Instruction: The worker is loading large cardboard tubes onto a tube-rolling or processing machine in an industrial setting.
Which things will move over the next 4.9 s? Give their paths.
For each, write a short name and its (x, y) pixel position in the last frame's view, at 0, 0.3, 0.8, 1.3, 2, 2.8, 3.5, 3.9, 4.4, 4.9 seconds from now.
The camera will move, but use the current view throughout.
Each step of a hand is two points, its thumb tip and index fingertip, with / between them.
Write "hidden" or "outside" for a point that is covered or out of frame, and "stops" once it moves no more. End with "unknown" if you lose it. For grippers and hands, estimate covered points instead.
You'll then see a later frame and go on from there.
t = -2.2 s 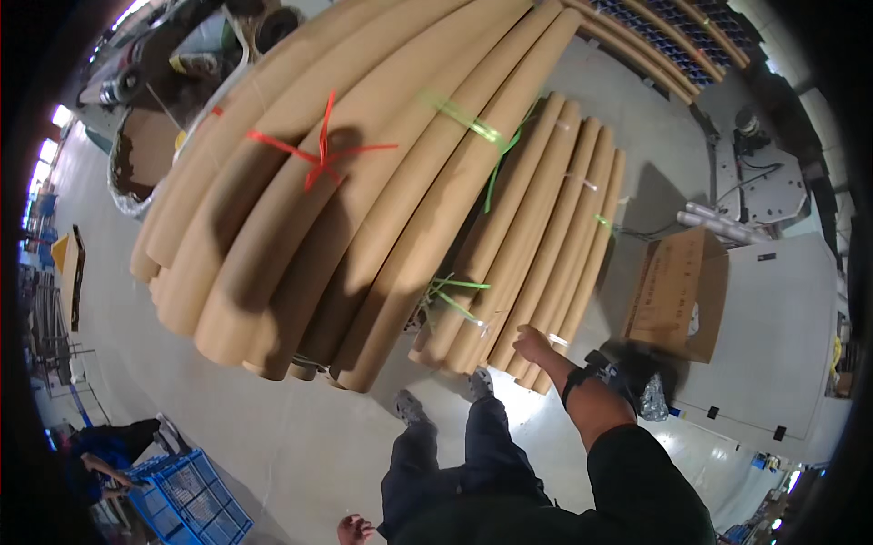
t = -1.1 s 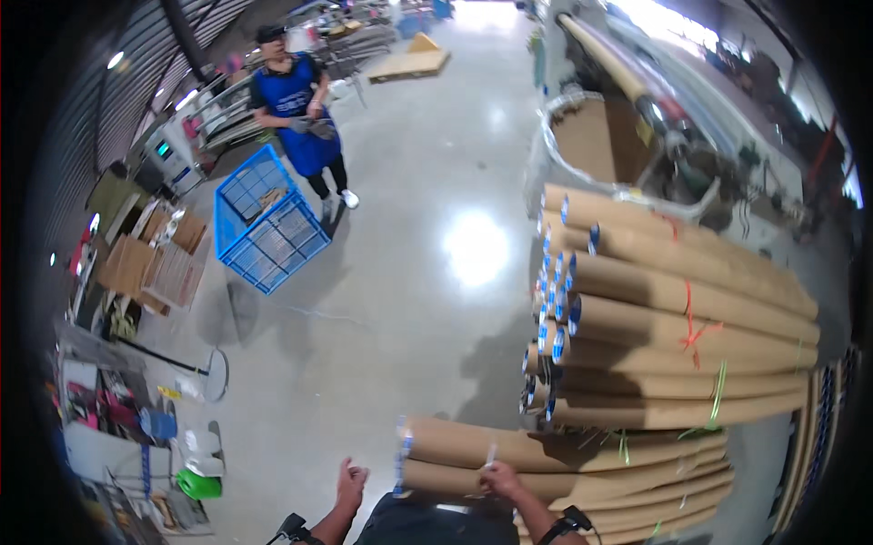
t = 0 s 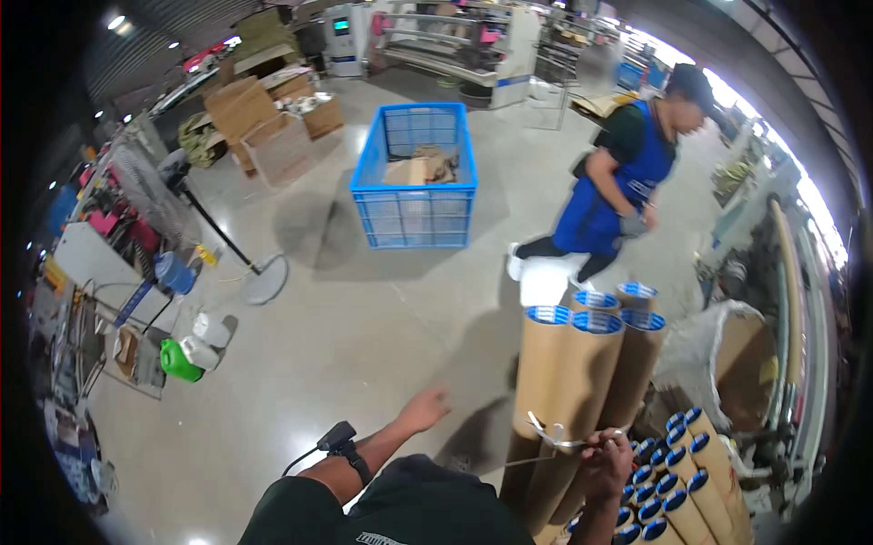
tied bundle of long cardboard tubes: (566, 416) (598, 345) (610, 188) (606, 142) (619, 121) (647, 107) (686, 121) (690, 120) (700, 115) (710, 112)
left hand: (444, 409)/(441, 394) (357, 442)/(359, 439) (416, 261)/(413, 260) (417, 255)/(417, 256) (488, 177)/(489, 177) (527, 143)/(525, 145) (581, 132)/(578, 134) (625, 111)/(624, 113) (630, 116)/(631, 117) (661, 107)/(660, 108)
right hand: (608, 441)/(605, 435) (645, 371)/(639, 366) (651, 214)/(647, 211) (608, 174)/(606, 175) (630, 134)/(626, 134) (662, 107)/(661, 107) (698, 119)/(697, 118) (700, 119)/(698, 119) (709, 114)/(708, 115) (717, 111)/(716, 111)

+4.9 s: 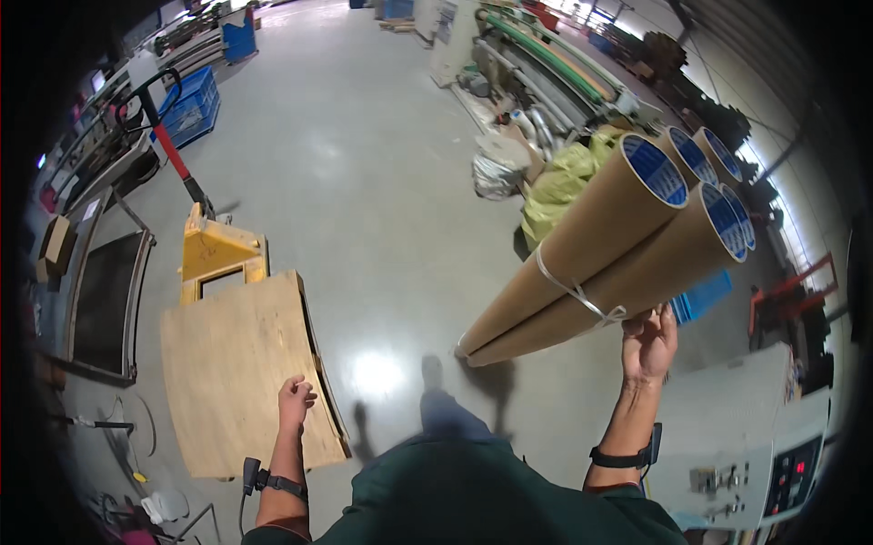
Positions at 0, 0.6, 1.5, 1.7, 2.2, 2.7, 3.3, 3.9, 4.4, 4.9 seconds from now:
tied bundle of long cardboard tubes: (593, 279) (378, 42) outside (260, 7) (224, 21) (156, 77) (127, 110) (106, 133) (92, 201) (91, 203)
left hand: (305, 385)/(304, 379) (316, 323)/(315, 326) (265, 159)/(265, 167) (255, 147)/(254, 153) (221, 117)/(218, 122) (190, 107)/(179, 115) (163, 120)/(161, 126) (136, 146)/(136, 152) (112, 174)/(113, 177) (106, 188)/(107, 190)
right hand: (670, 308)/(661, 300) (493, 70)/(486, 70) (342, 1)/(338, 3) (312, 1)/(309, 3) (249, 7)/(246, 9) (180, 39)/(178, 43) (138, 63)/(136, 66) (119, 93)/(120, 93) (98, 170)/(99, 173) (101, 164)/(100, 166)

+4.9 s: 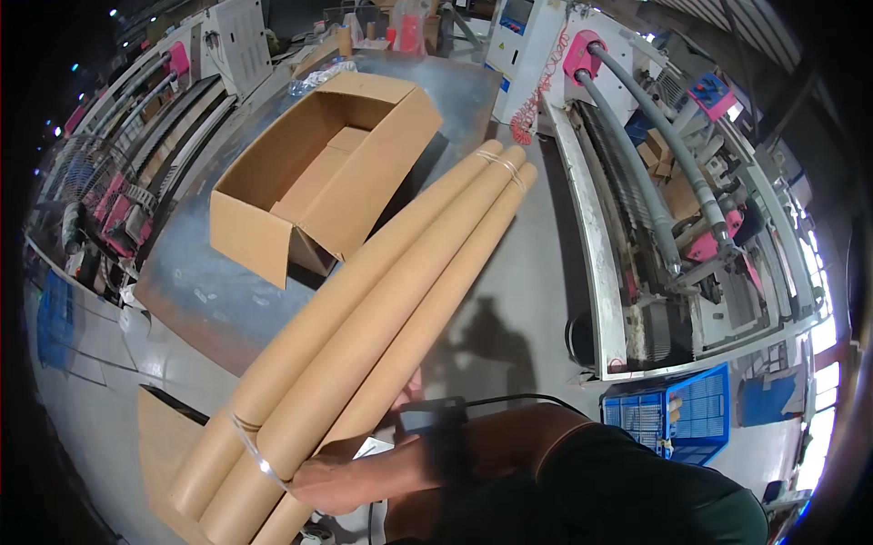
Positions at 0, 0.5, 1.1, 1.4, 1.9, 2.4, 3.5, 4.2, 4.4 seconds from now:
tied bundle of long cardboard tubes: (366, 327) (346, 279) (456, 162) stops
blue plastic crate with short cardboard cores: (668, 418) (668, 418) (668, 418) (668, 418) (668, 418) (674, 427) (635, 449) (630, 479) (632, 477)
left hand: (399, 385)/(406, 378) (378, 364)/(387, 358) (405, 343)/(412, 348) (506, 295)/(499, 294) (553, 310)/(552, 309) (582, 360)/(570, 360) (565, 327)/(562, 324) (549, 326)/(546, 322) (535, 316)/(532, 312)
right hand: (322, 497)/(319, 492) (330, 459)/(323, 454) (566, 389)/(561, 382) (592, 414)/(591, 409) (620, 473)/(624, 474) (657, 469)/(662, 466) (574, 470)/(574, 467) (579, 450)/(585, 450) (600, 436)/(603, 438)

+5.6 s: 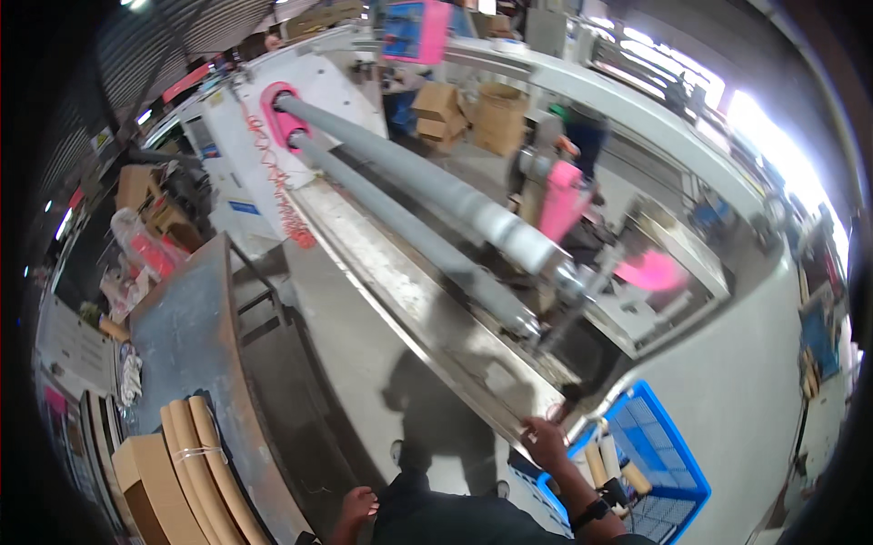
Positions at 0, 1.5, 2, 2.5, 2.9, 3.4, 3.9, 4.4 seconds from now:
left hand: (372, 495)/(370, 489) (236, 246)/(237, 245) (229, 195)/(229, 195) (206, 175)/(202, 176) (203, 167)/(206, 170) (207, 162)/(210, 164) (209, 159)/(211, 161) (214, 165)/(216, 165)
right hand: (524, 438)/(525, 424) (311, 119)/(318, 101) (296, 111)/(306, 100) (294, 112)/(303, 99) (283, 136)/(290, 127) (249, 206)/(257, 208) (233, 211)/(239, 214) (224, 213)/(231, 217)

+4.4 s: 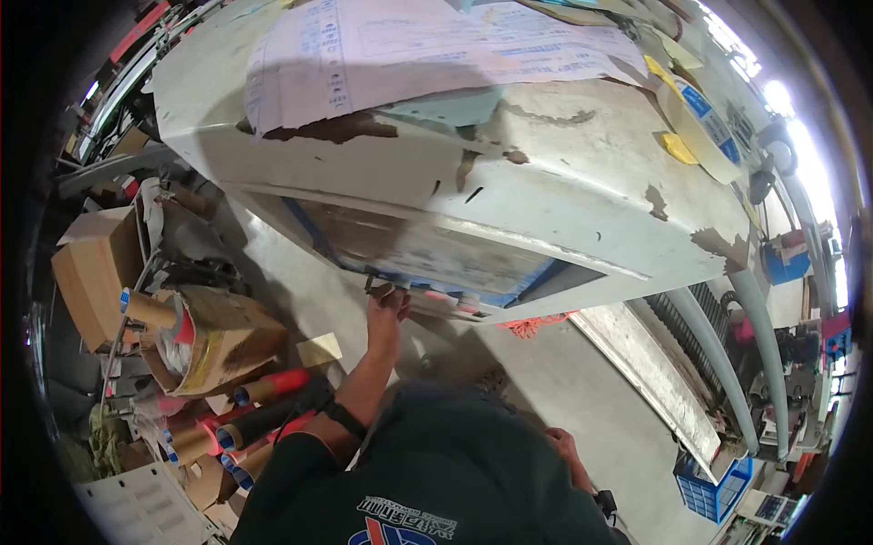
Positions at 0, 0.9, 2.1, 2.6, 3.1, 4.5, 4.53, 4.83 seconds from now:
left hand: (396, 293)/(394, 286) (433, 347)/(433, 346) (625, 336)/(625, 333) (772, 384)/(784, 384) (776, 417)/(789, 416) (699, 488)/(698, 488) (699, 489)/(698, 489) (681, 521)/(679, 520)
right hand: (544, 437)/(546, 431) (540, 442)/(540, 439) (604, 448)/(599, 446) (622, 490)/(617, 491) (622, 499)/(618, 498) outside stops

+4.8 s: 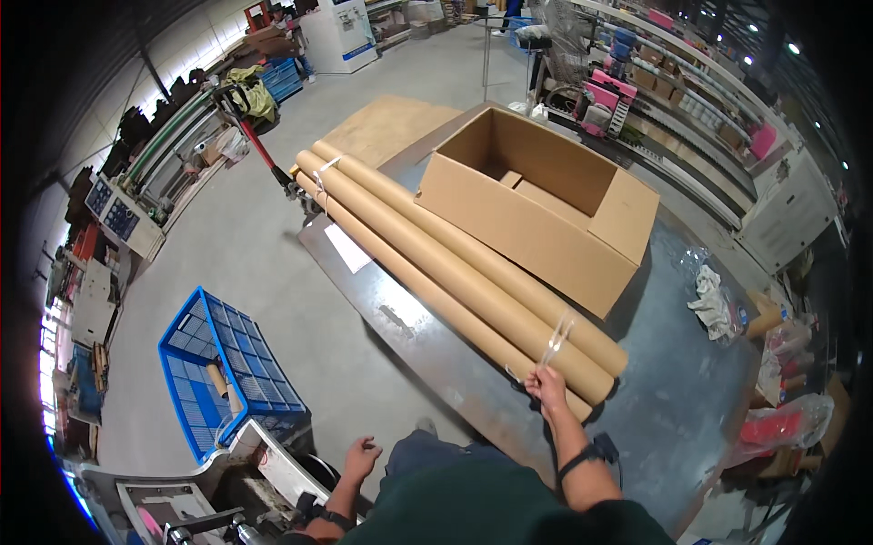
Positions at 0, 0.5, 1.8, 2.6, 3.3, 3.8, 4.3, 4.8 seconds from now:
tied bundle of long cardboard tubes: (461, 272) (483, 320) (451, 296) (451, 295) (456, 295) (458, 296) (452, 290) (462, 304)
left hand: (378, 450)/(372, 440) (383, 350)/(373, 335) (364, 258)/(362, 264) (365, 257)/(362, 265) (362, 254)/(361, 240) (359, 240)/(358, 242) (359, 242)/(359, 251) (337, 266)/(340, 269)
right hand: (539, 368)/(534, 372) (628, 451)/(627, 454) (561, 372)/(561, 368) (485, 350)/(502, 320) stops

